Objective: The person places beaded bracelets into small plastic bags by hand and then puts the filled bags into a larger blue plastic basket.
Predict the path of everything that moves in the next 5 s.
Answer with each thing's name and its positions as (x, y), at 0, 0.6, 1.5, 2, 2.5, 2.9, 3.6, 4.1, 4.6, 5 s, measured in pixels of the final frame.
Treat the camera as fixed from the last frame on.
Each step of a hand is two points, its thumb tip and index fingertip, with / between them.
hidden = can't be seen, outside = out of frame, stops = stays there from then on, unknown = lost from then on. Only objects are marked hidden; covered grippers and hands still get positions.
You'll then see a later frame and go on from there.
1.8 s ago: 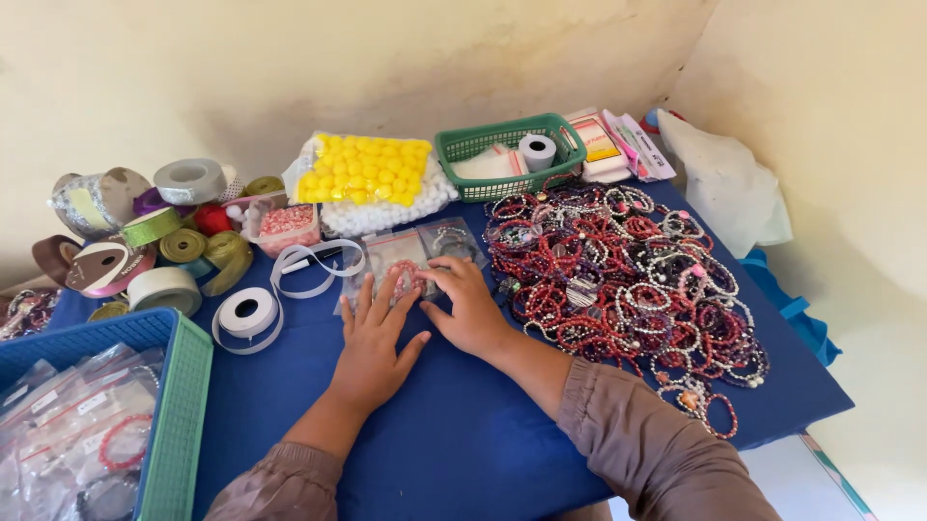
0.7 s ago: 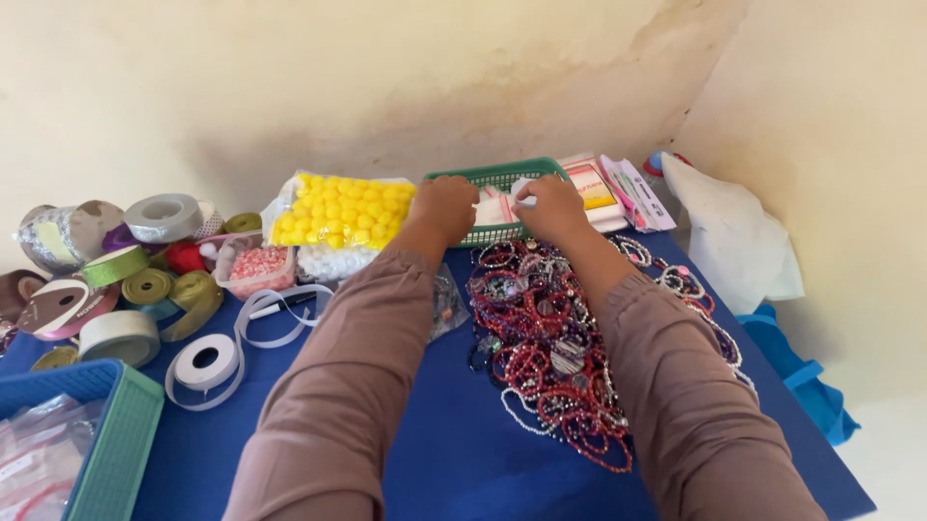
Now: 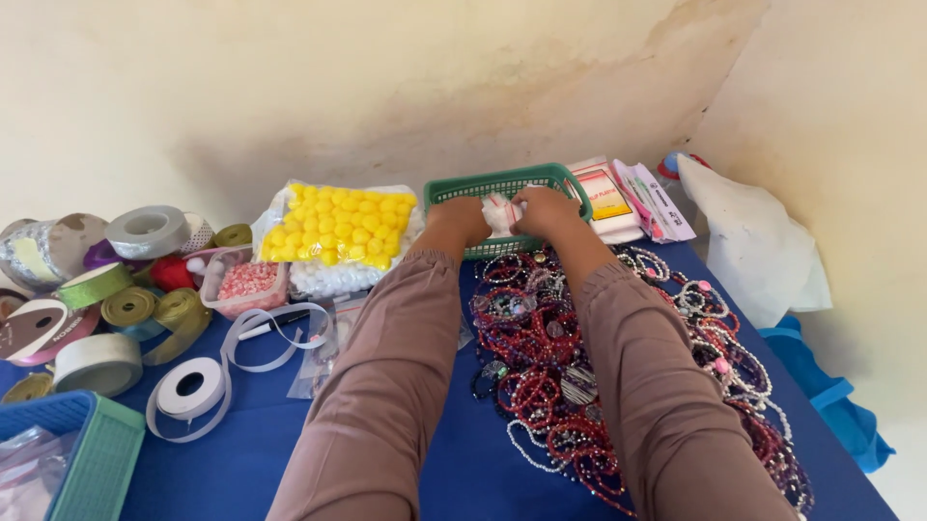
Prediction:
small clear zip bag with red strip: (500, 214) (498, 216) (498, 219) (504, 222) (461, 301) (380, 424) (335, 439) (339, 417) (334, 422) (331, 423)
left hand: (480, 228)/(477, 219) (479, 225)/(482, 207) (474, 208)/(486, 200) (491, 206)/(495, 196) (449, 290)/(449, 257) (361, 445)/(349, 405) (351, 446)/(345, 408) (348, 424)/(352, 401) (348, 425)/(347, 415) (351, 427)/(341, 425)
right hand: (513, 237)/(514, 205) (515, 213)/(513, 205) (520, 217)/(520, 213) (514, 205)/(518, 203) (485, 280)/(486, 279) (407, 385)/(412, 386) (360, 421)/(367, 422) (364, 410)/(366, 409) (365, 410)/(366, 395) (362, 424)/(361, 390)

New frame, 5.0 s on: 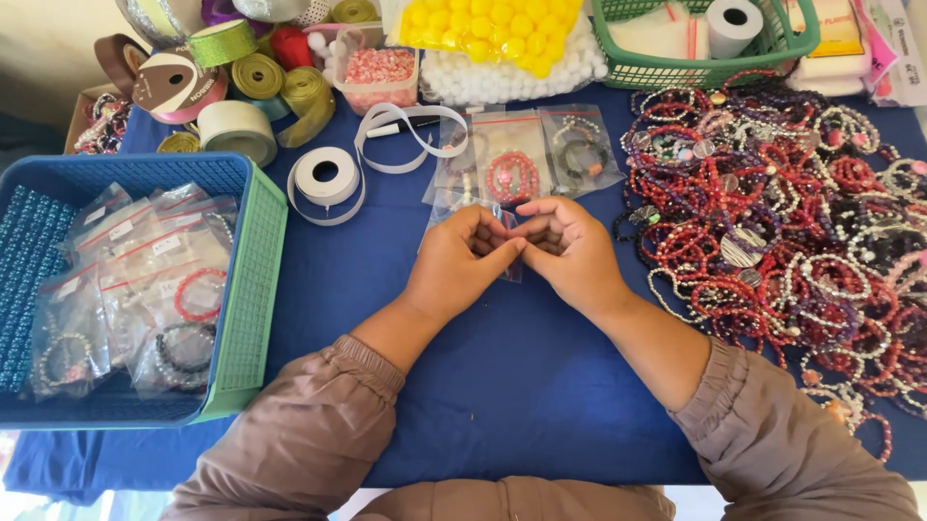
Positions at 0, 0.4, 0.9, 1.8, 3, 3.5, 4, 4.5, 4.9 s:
left hand: (519, 243)/(505, 241) (506, 236)/(507, 236) (514, 244)/(508, 248) (512, 238)/(506, 240) (506, 234)/(500, 241) (503, 229)/(499, 237) (503, 227)/(502, 236) (492, 216)/(497, 201) (490, 220)/(499, 211)
right hand: (519, 245)/(522, 212) (515, 244)/(520, 215) (520, 236)/(516, 219) (517, 240)/(515, 208) (513, 246)/(515, 218) (515, 241)/(511, 229) (513, 244)/(510, 232) (518, 243)/(508, 234) (518, 242)/(506, 222)

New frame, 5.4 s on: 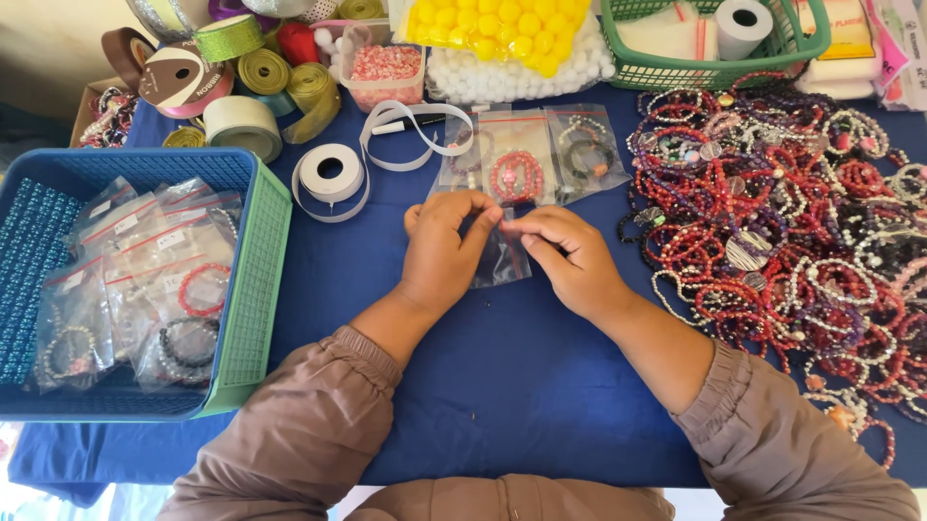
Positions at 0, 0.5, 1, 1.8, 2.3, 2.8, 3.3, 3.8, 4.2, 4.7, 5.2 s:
small clear zip bag with red strip: (497, 253) (487, 243) (482, 239) (497, 222) (501, 239) (506, 210) (502, 194) (496, 208) (494, 209) (495, 197) (494, 209)
left hand: (496, 214)/(493, 212) (484, 202)/(479, 201) (472, 191)/(470, 199) (507, 263)/(494, 174) (520, 261)/(509, 202) (515, 241)/(489, 191) (463, 190)/(449, 162) (462, 189)/(454, 167) (460, 186)/(451, 173) (476, 201)/(448, 154) (466, 190)/(452, 165)
right hand: (524, 239)/(507, 226) (505, 274)/(505, 252) (509, 274)/(511, 259) (521, 249)/(522, 237) (507, 270)/(501, 214) (530, 237)/(541, 175) (521, 243)/(546, 167) (521, 240)/(520, 213) (531, 224)/(526, 231) (533, 224)/(530, 227) (527, 241)/(523, 241)

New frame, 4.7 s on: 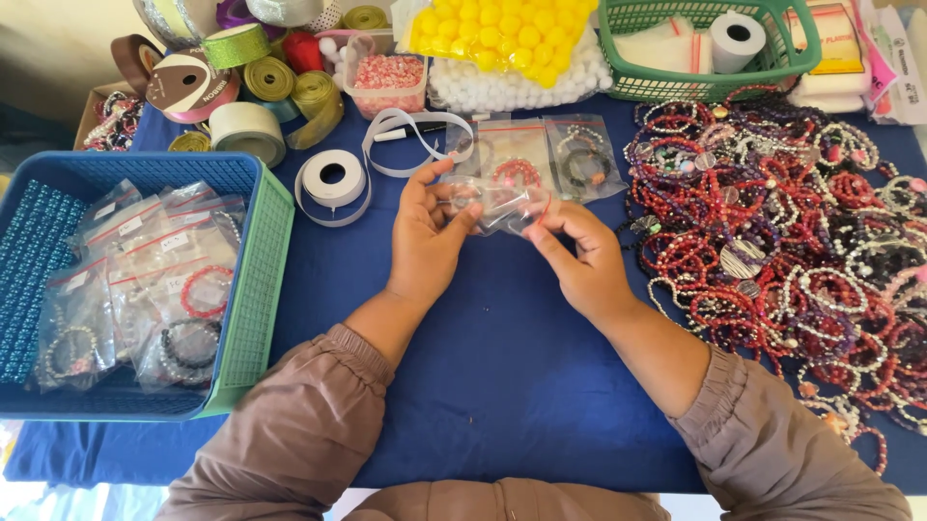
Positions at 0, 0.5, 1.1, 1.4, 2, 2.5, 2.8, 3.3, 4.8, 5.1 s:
small clear zip bag with red strip: (495, 205) (494, 217) (493, 224) (488, 230) (513, 253) stops
left hand: (477, 208)/(451, 163) (468, 198)/(455, 173) (465, 206)/(452, 176) (457, 213)/(442, 179) (553, 286)/(576, 269) (619, 342)/(647, 332) (707, 311)/(740, 290) (809, 223)/(824, 211) (827, 169)/(820, 159) (820, 139)/(801, 138)
right hand: (533, 232)/(530, 235) (527, 248)/(524, 248) (515, 278)/(509, 265) (523, 269)/(524, 262) (549, 238)/(576, 248) (711, 203)/(744, 198) (832, 207)/(845, 188) (896, 197)/(888, 173) (866, 199)/(869, 186) (885, 164)/(885, 158)

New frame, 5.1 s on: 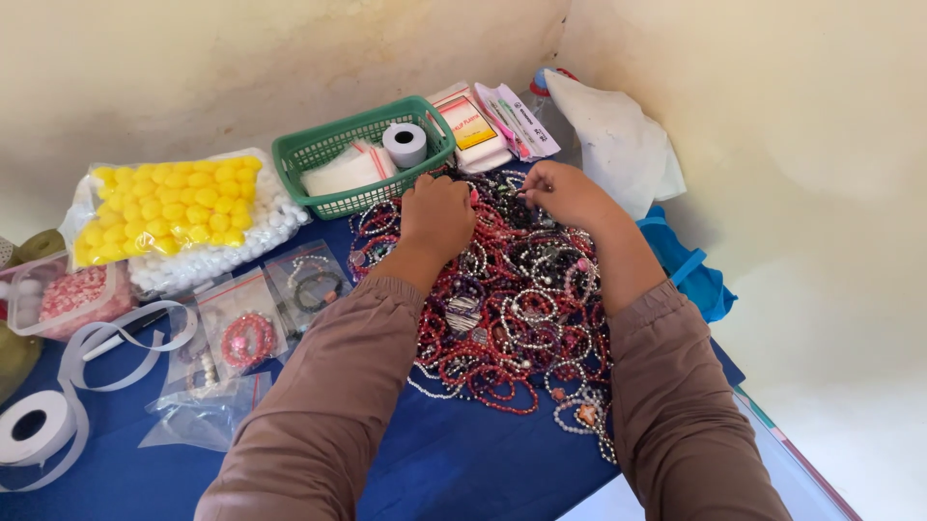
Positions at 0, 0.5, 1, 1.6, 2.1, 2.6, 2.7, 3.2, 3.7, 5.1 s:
small clear zip bag with red strip: (207, 414) (207, 414) (207, 414) (207, 414) (207, 414) (207, 414) (207, 414) (207, 414) (207, 414) (179, 461)
black beaded bracelet: (513, 200) (508, 194) (508, 192) (487, 205) (440, 234) (344, 306) (325, 327) (237, 421) (213, 453) (184, 451)
left hand: (467, 201)/(459, 203) (510, 208)/(498, 203) (501, 198)/(494, 196) (466, 198)/(457, 196) (402, 220)/(408, 239) (302, 297)/(314, 302) (279, 315)/(287, 323) (163, 421)/(181, 418) (164, 432)/(181, 434) (156, 451)/(137, 408)
right hand: (530, 196)/(529, 191) (514, 177)/(508, 173) (525, 194)/(504, 172) (513, 205)/(494, 178) (486, 220)/(481, 209) (404, 278)/(399, 266) (385, 297)/(380, 288) (302, 380)/(294, 368) (249, 419)/(246, 412) (213, 438)/(207, 422)

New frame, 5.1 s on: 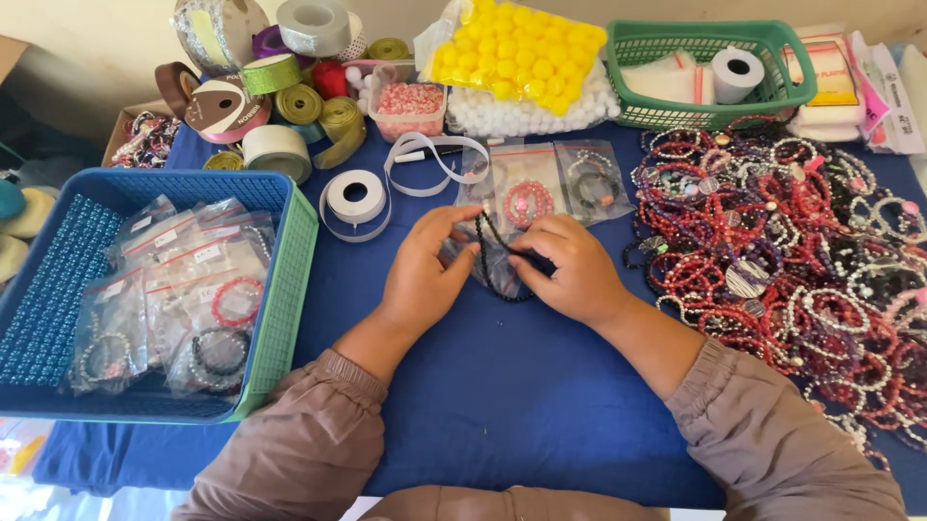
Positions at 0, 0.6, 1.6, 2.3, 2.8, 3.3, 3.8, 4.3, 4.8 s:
black beaded bracelet: (505, 260) (493, 262) (497, 258) (502, 266) (526, 264) (565, 270) (560, 276) stops
left hand: (475, 250)/(480, 209) (472, 258)/(469, 209) (485, 251)/(491, 221) (496, 262)/(507, 237) (490, 303)/(521, 234) (510, 309)/(513, 228) (517, 324)/(513, 227) (527, 320)/(522, 237) (525, 296)/(505, 242)
right hand: (514, 262)/(518, 248) (518, 252)/(527, 240) (518, 266)/(507, 254) (516, 259)/(518, 243) (551, 238)/(540, 235) (563, 246)/(558, 236) (519, 264)/(521, 254) (538, 256)/(527, 251) (545, 256)/(547, 243)

